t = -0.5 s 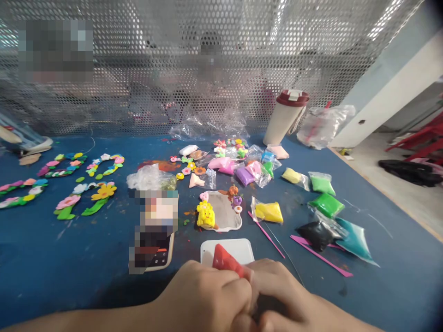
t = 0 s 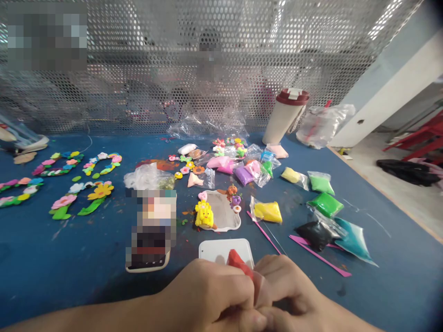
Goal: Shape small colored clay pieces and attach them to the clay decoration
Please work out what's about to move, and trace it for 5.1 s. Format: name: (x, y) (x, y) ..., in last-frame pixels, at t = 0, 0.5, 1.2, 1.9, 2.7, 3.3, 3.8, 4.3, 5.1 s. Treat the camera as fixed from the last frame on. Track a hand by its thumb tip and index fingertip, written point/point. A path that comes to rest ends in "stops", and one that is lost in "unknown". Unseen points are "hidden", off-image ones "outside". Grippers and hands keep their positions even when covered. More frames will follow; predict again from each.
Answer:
bag of red clay: (242, 268) (232, 254) (240, 259) (234, 255) (237, 261) (243, 269) (255, 255) (254, 253) (252, 243)
left hand: (260, 321)/(228, 325) (246, 288)/(240, 301) (261, 319)/(233, 319) (239, 300)/(238, 309) (249, 299)/(237, 320) (260, 325)/(235, 325) (158, 212)/(160, 204) (152, 207)/(152, 206) (150, 214)/(154, 213)
right hand: (257, 318)/outside (259, 326)/(246, 310) (260, 320)/(266, 327) (244, 289)/(263, 315) (251, 295)/(271, 330) (262, 325)/(286, 330) (271, 273)/(279, 305) (270, 270)/(279, 302) (270, 260)/(269, 279)

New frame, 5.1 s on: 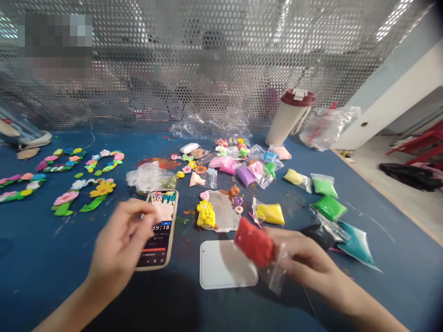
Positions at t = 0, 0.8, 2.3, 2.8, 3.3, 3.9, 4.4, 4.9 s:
bag of red clay: (256, 244) (243, 298) (265, 195) stops
bag of teal clay: (356, 243) (356, 243) hidden (358, 247) (307, 216) (258, 254) (251, 263) (236, 248)
left hand: (153, 213)/(156, 211) (246, 267)/(247, 272) (224, 248)/(241, 253) (245, 318)/(245, 331) (243, 279)/(233, 299) (235, 236)/(229, 261) (233, 263)/(214, 284) (244, 288)/(222, 301)
right hand: (274, 262)/(272, 282) (251, 272)/(264, 283) (292, 194)/(299, 204) (335, 228)/(338, 221) (322, 192)/(317, 188) (255, 258)/(243, 239) (252, 269)/(234, 237) (237, 294)/(260, 313)

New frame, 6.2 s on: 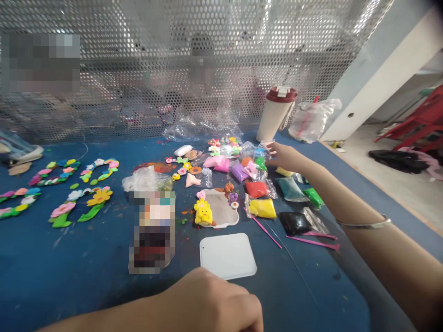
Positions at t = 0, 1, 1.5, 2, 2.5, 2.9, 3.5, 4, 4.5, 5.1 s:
small bag of green clay: (261, 163) (239, 248) (234, 248) (234, 263) (234, 252) (232, 242) (231, 252) (233, 245) (232, 257) (228, 254)
left hand: outside (242, 252)/(236, 234) (245, 264)/(223, 282) (244, 306)/(231, 318) (235, 277)/(234, 293) (242, 277)/(234, 281) (236, 286)/(229, 304) (230, 271)/(226, 294) (256, 285)/(238, 229) (220, 260)/(223, 252)
right hand: (264, 157)/(263, 151) (237, 242)/(244, 224) (239, 263)/(257, 263) (234, 310)/(268, 311) unknown

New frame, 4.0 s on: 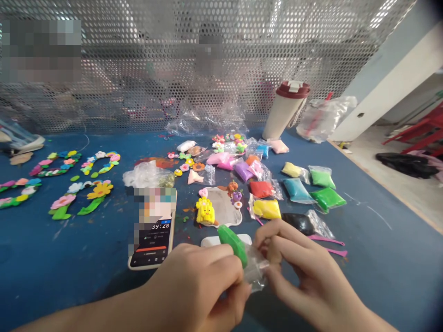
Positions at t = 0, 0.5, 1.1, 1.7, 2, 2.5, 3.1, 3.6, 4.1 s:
small bag of green clay: (239, 251) (238, 264) (232, 259) (228, 264) (234, 263) (229, 254) (212, 229) (218, 222) (234, 264)
small green clay piece: hidden hidden hidden hidden hidden (256, 220) (247, 229) (234, 247) hidden
left hand: (234, 278)/(229, 303) (262, 295)/(244, 233) (223, 263)/(226, 254) (210, 264)/(218, 261) (224, 269)/(225, 267) (228, 261)/(221, 265) (219, 232)/(211, 236) (229, 230)/(222, 232) (248, 253)/(246, 250)
right hand: (263, 260)/(282, 279) (252, 249)/(261, 247) (234, 261)/(232, 252) (241, 254)/(238, 272) (256, 243)/(258, 262) (252, 223)/(247, 210) (247, 226)/(247, 245) (227, 278)/(231, 253) (244, 239)/(259, 260)

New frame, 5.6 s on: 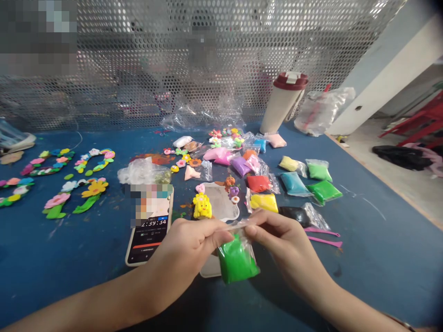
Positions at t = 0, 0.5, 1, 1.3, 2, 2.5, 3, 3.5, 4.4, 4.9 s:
small bag of green clay: (237, 256) (239, 280) (237, 293) (261, 253) (272, 185) (275, 160) stops
small green clay piece: hidden hidden (233, 243) (233, 243) (234, 238) (230, 246) (234, 240) (235, 243) (250, 234) (240, 237)
left hand: (230, 230)/(230, 250) (234, 246)/(210, 274) (233, 261)/(230, 289) (238, 257)/(243, 239) (225, 248)/(227, 240) (227, 239)/(223, 259) (238, 244)/(234, 253) (234, 232)/(233, 258) (237, 238)/(226, 258) (247, 271)/(240, 286)
right hand: (242, 227)/(246, 238) (237, 242)/(247, 258) (244, 262)/(249, 278) (275, 220)/(275, 233) (269, 177)/(262, 170) (236, 240)/(225, 237) (236, 239)/(224, 233) (240, 242)/(239, 250) (238, 234)/(243, 240) (237, 238)/(237, 245)

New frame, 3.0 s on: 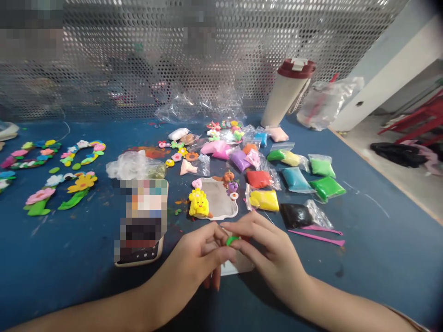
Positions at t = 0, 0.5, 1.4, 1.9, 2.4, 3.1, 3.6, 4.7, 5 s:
small green clay piece: (232, 241) (233, 244) (250, 234) (238, 237) (238, 238) (238, 238) (239, 237) (238, 236) (237, 233)
thin green clay strip: hidden hidden (224, 261) hidden hidden hidden (225, 258) (221, 252) (220, 250)
left hand: (236, 246)/(232, 255) (233, 233)/(231, 261) (236, 240)/(223, 261) (246, 276)/(239, 291) (246, 276)/(227, 288) (245, 282)/(229, 303) (236, 265)/(231, 270) (221, 259)/(225, 256) (223, 258)/(214, 256)
right hand: (235, 240)/(221, 234) (238, 243)/(238, 252) (237, 234)/(241, 241) (236, 238)/(235, 246) (236, 239)/(235, 248) (235, 239)/(235, 247) (234, 239)/(234, 247) (234, 239)/(230, 243) (237, 237)/(229, 237)

